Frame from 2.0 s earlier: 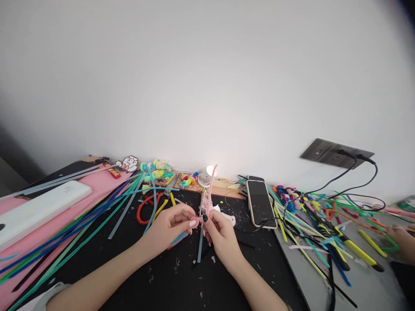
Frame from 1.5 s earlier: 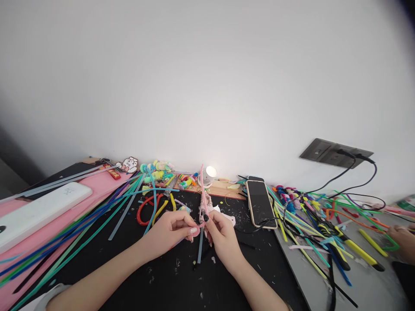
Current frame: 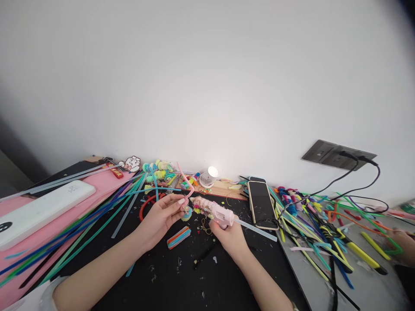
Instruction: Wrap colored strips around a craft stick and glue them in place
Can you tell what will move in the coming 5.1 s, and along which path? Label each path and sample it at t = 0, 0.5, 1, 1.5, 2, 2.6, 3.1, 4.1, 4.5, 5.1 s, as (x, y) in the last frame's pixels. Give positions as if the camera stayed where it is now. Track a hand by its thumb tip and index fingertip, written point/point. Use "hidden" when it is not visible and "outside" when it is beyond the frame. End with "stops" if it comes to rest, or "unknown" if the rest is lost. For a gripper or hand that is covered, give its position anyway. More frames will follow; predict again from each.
pink pipe cleaner with coiled end: (190, 185) (190, 185) (189, 184) (187, 183) (187, 183) (189, 184) (186, 182) (197, 189) (219, 211) (223, 217)
pale pink hot glue gun: (217, 213) (216, 212) (217, 212) (215, 214) (215, 213) (216, 213) (212, 217) (205, 220) stops
left hand: (184, 201)/(183, 199) (185, 202)/(183, 200) (184, 200)/(183, 198) (183, 198)/(183, 198) (183, 200)/(182, 199) (184, 200)/(183, 200) (183, 198)/(182, 197) (193, 210)/(193, 211) (199, 226)/(199, 230) (198, 218)/(195, 214)
right hand: (212, 221)/(208, 221) (212, 221)/(209, 223) (212, 221)/(207, 222) (211, 223)/(207, 225) (212, 222)/(207, 222) (211, 222)/(207, 223) (210, 226)/(209, 228) (219, 223)/(212, 209) (212, 219)/(216, 228) (207, 222)/(212, 233)

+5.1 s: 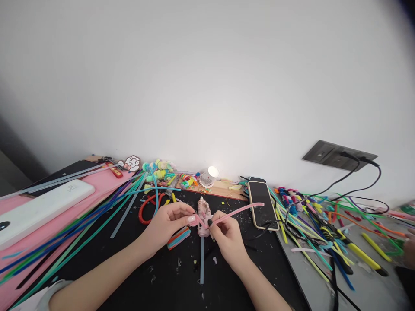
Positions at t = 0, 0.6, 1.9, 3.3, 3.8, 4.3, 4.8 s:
pink pipe cleaner with coiled end: (224, 218) (222, 228) (224, 237) (227, 221) (229, 220) (226, 224) (225, 219)
left hand: (198, 218)/(195, 215) (196, 214)/(193, 214) (196, 214)/(192, 211) (197, 226)/(198, 213) (194, 218)/(198, 209) (197, 224)/(202, 218) (197, 225)/(201, 221)
right hand: (208, 223)/(213, 234) (202, 226)/(203, 240) (201, 228)/(197, 236) (214, 216)/(215, 232) (213, 216)/(215, 232) (211, 220)/(210, 232) (210, 216)/(210, 229)

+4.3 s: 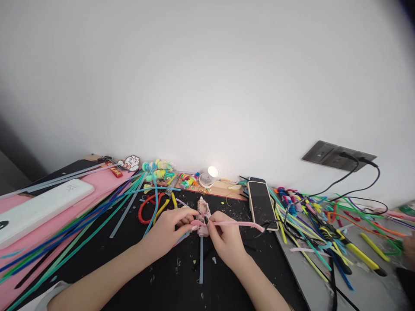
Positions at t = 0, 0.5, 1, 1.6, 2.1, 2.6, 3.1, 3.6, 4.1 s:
pink pipe cleaner with coiled end: (225, 224) (224, 219) (226, 222) (225, 226) (222, 234) (226, 225) (224, 216) (209, 208) (192, 183)
left hand: (196, 224)/(202, 218) (197, 225)/(201, 221) (199, 222)/(198, 222) (198, 217)/(195, 215) (196, 213)/(194, 213) (198, 218)/(194, 219) (202, 227)/(197, 228) (200, 222)/(195, 225) (188, 203)/(188, 201)
right hand: (210, 220)/(209, 232) (210, 216)/(209, 229) (208, 219)/(207, 231) (207, 220)/(207, 232) (209, 229)/(206, 239) (210, 222)/(210, 237) (214, 215)/(216, 235) (217, 213)/(214, 217) (216, 231)/(211, 214)

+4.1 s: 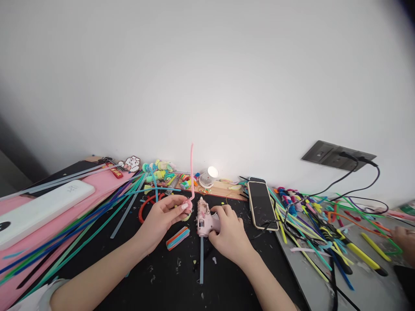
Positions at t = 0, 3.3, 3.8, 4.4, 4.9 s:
pale pink hot glue gun: (206, 220) (218, 212) (217, 213) (216, 214) (213, 209)
right hand: (216, 231)/(211, 214) (209, 220)/(203, 210) unknown

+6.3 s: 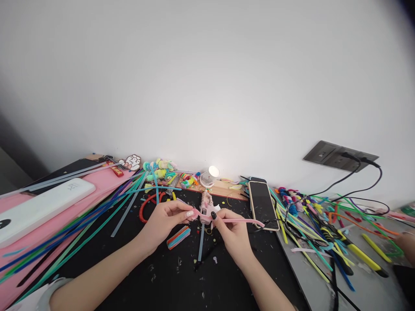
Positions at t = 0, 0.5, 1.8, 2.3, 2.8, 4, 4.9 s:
pink pipe cleaner with coiled end: (224, 220) (219, 228) (213, 236) (220, 220) (221, 215) (224, 215) (227, 215)
left hand: (194, 212)/(194, 212) (193, 210)/(192, 210) (200, 215)/(196, 218) (197, 212)/(192, 211) (198, 224)/(199, 218) (195, 219)/(196, 207) (183, 202)/(188, 197)
right hand: (213, 214)/(214, 229) (209, 221)/(208, 238) (198, 229)/(195, 241) (212, 215)/(212, 226) (216, 213)/(212, 225) (220, 211)/(215, 224) (222, 210)/(220, 225)

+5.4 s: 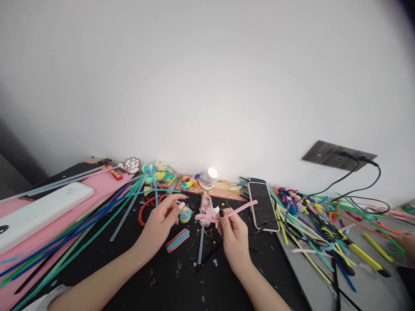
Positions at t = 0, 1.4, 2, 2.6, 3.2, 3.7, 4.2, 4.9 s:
pink pipe cleaner with coiled end: (226, 216) (226, 216) (223, 215) (217, 218) (217, 218) (217, 218) (215, 226) (219, 223)
left hand: (183, 204)/(186, 200) (179, 201)/(183, 201) (192, 221)/(194, 206) (195, 218)/(194, 212) (197, 219)/(196, 214) (195, 216)/(193, 213) stops
right hand: (221, 211)/(220, 227) (222, 212)/(220, 227) (220, 209)/(219, 225) (214, 212)/(214, 226) (213, 214)/(213, 227) (211, 215)/(211, 229) (206, 224)/(204, 235) (211, 220)/(208, 230)

